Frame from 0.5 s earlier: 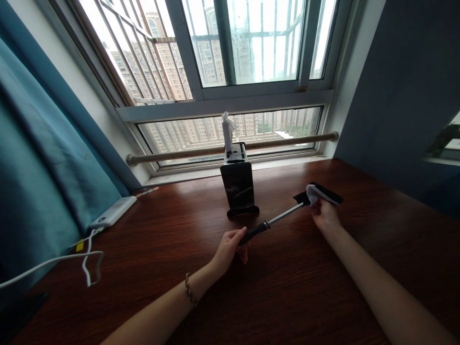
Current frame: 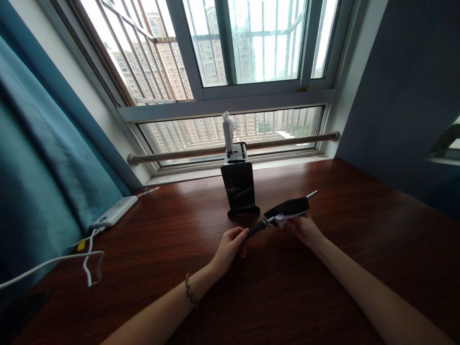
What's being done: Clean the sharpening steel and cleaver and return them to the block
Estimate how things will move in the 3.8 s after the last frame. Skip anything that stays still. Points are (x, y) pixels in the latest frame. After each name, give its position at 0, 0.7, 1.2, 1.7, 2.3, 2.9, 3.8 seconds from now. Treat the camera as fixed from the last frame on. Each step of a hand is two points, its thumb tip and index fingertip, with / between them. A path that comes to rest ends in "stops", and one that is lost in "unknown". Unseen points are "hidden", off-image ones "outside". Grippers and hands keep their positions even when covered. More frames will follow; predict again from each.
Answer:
black-handled sharpening steel: (270, 219) (278, 218) (273, 218) (273, 213) (279, 214) (275, 213) (276, 212)
black and white cleaning cloth: (286, 210) (285, 215) (285, 217) (273, 232) (273, 226) (276, 227) (278, 227)
left hand: (249, 229)/(248, 239) (254, 234)/(252, 240) (256, 238)/(252, 245) (253, 237)/(252, 242) (259, 243)/(255, 245) (257, 240)/(257, 258) (255, 236)/(256, 254)
right hand: (287, 212)/(289, 206) (274, 221)/(278, 218) (276, 216)/(276, 212) (263, 230)/(265, 229) (271, 229)/(266, 224) (272, 225)/(267, 217) (270, 219)/(265, 220)

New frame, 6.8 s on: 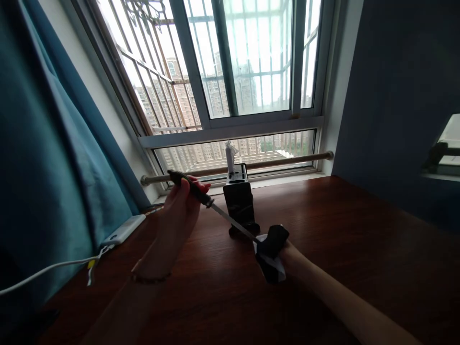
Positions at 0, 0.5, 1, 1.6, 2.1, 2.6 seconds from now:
black-handled sharpening steel: (217, 209) (189, 133) (214, 137) (231, 132) (232, 137) (235, 154)
black and white cleaning cloth: (272, 251) (284, 232) stops
left hand: (189, 189)/(194, 187) (149, 98)/(157, 106) (201, 102)/(202, 107) (235, 103)/(231, 107) (233, 122)/(232, 122) (240, 162)/(235, 159)
right hand: (269, 241)/(266, 236) (282, 228)/(280, 226) stops

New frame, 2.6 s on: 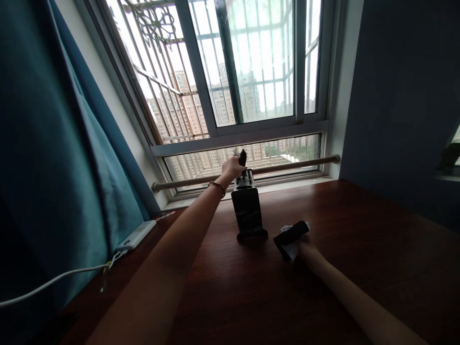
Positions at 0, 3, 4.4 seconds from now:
left hand: (247, 168)/(242, 166) (255, 284)/(253, 290) (255, 285)/(255, 289)
right hand: (289, 235)/(288, 232) (286, 238)/(278, 235) (289, 240)/(280, 240)

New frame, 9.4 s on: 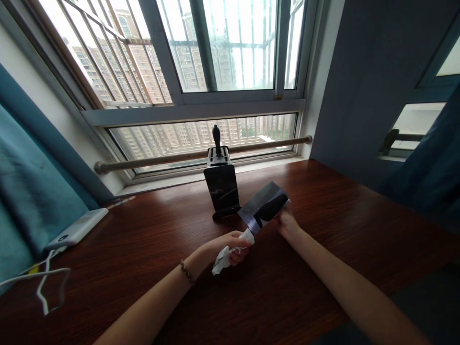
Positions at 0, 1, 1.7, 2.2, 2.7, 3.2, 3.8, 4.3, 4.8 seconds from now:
black and white cleaning cloth: (272, 208) (289, 199) (308, 181) (256, 228) (271, 216) (259, 224) (259, 226) (254, 229) (273, 207)
cleaver with white-wrapped handle: (258, 207) (260, 213) (261, 216) (262, 217) (260, 222) (263, 219) (264, 218) (266, 217) (262, 224)
left hand: (251, 245)/(246, 245) (250, 248)/(245, 248) (250, 251)/(243, 250) (250, 254)/(244, 251) (250, 258)/(248, 252) (251, 257)/(246, 251) (250, 258)/(246, 252) (250, 259)/(250, 252) (250, 261)/(250, 255)
right hand: (270, 208)/(274, 205) (286, 199)/(289, 196) (304, 184)/(307, 178) (260, 232)/(253, 226) (273, 212)/(276, 216) (261, 223)/(259, 223) (260, 229)/(255, 228) (257, 231)/(251, 230) (275, 207)/(274, 208)

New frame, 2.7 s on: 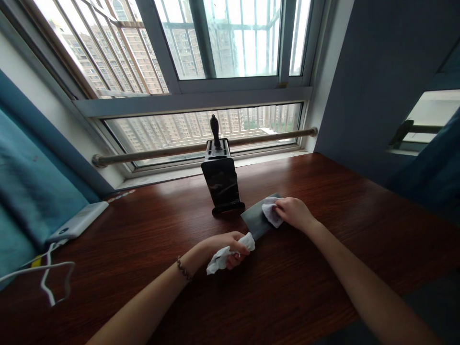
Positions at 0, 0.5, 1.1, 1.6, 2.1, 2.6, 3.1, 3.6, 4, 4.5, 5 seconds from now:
black and white cleaning cloth: (272, 212) (259, 220) (259, 223) (254, 226) (274, 203) (251, 222) (273, 202) (279, 202) (269, 210) (271, 209) (274, 208)
right hand: (275, 209)/(278, 212) (261, 220)/(259, 220) (261, 225)/(255, 224) (257, 228)/(250, 226) (277, 202)/(275, 204) (254, 230)/(245, 223) (275, 204)/(272, 199) (288, 200)/(286, 204) (276, 206)/(276, 208) (278, 207)/(279, 208) (283, 206)/(284, 206)

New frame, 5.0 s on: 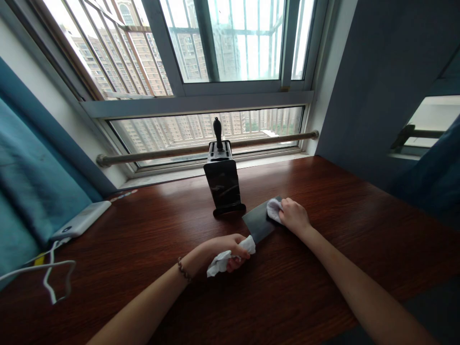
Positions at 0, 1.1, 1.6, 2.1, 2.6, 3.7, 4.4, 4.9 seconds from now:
black and white cleaning cloth: (275, 210) (260, 238) (259, 239) (261, 244) (279, 230) hidden (292, 198) (292, 199)
cleaver with white-wrapped handle: (261, 221) (266, 215) (265, 214) (266, 215) (263, 219) (272, 216) (271, 223) (271, 224)
left hand: (250, 260)/(248, 254) (251, 259)/(248, 254) (250, 259)/(245, 253) (249, 256)/(242, 254) (249, 257)/(245, 253) (228, 232)/(235, 223) (231, 231)/(234, 220) (245, 233)/(235, 231)
right hand: (284, 208)/(285, 208) (258, 234)/(262, 231) (258, 234)/(260, 232) (261, 241)/(265, 237) (280, 226)/(281, 224) unknown

